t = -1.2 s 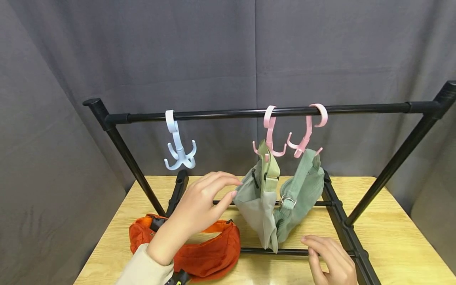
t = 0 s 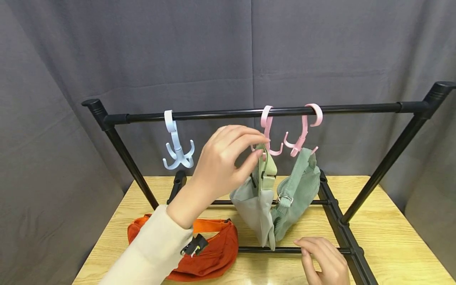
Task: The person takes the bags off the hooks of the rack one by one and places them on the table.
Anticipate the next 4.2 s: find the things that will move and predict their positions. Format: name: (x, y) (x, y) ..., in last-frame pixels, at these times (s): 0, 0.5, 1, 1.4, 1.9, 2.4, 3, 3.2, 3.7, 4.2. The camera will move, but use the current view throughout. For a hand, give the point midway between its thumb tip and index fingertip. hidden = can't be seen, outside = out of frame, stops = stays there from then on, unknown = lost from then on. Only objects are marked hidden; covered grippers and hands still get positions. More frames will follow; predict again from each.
light gray-green shoulder bag with lime strap: (254, 204) (254, 204) (254, 204) (254, 204) (254, 204) (254, 204) (254, 204) (254, 204) (258, 215) (260, 216)
left hand: (262, 145) (270, 122) (271, 116) stops
right hand: (295, 240) (293, 239) (293, 241) (287, 243) (283, 240) (284, 222) (286, 188) (282, 177) (272, 172) (274, 170)

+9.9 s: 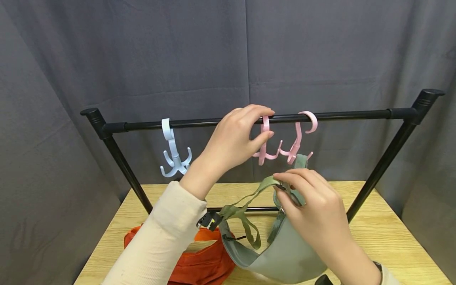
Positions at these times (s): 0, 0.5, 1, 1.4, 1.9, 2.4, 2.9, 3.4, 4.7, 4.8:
light gray-green shoulder bag with lime strap: (281, 257) (290, 265) (294, 274) (294, 272) (295, 270) (295, 270) (296, 269) (296, 268) (295, 264) (294, 264)
left hand: (270, 125) (271, 125) (268, 131) (265, 144) (256, 169) (244, 190) (239, 213) (236, 227) (241, 236) (240, 236)
right hand: (275, 179) (292, 185) (298, 189) (299, 187) (304, 185) (305, 184) (308, 183) (310, 181) (332, 179) (334, 179)

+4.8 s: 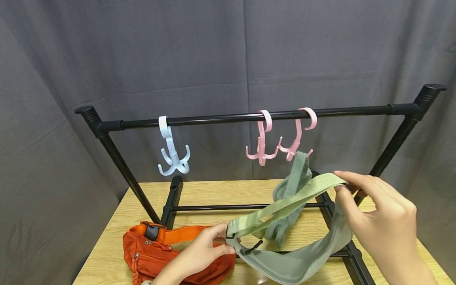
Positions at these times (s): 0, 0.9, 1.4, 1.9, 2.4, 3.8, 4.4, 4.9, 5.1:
light gray-green shoulder bag with lime strap: (294, 262) (286, 255) (282, 261) (283, 271) (283, 272) (286, 268) (289, 267) (287, 262) (286, 260)
left hand: (240, 234) (222, 216) (214, 209) (212, 207) (211, 206) (219, 221) (224, 225) (227, 221) (228, 219)
right hand: (335, 177) (347, 191) (343, 205) (338, 214) (333, 222) (335, 219) (333, 221) (332, 218) (330, 217)

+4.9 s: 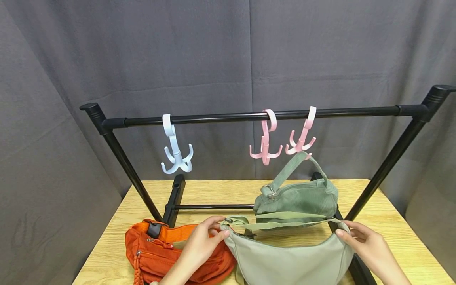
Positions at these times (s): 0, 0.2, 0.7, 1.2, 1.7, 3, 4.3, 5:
light gray-green shoulder bag with lime strap: (289, 263) (288, 261) (287, 257) stops
left hand: (229, 220) (230, 218) (230, 217) (232, 216) (233, 217) (237, 204) (268, 191) (294, 185)
right hand: (335, 220) (334, 218) (329, 219) (327, 218) (327, 219) (327, 215) (321, 219) (317, 220)

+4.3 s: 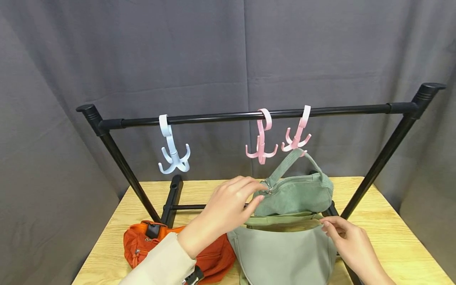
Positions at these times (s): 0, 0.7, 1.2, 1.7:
left hand: (265, 189) (290, 182) (311, 174) (313, 154)

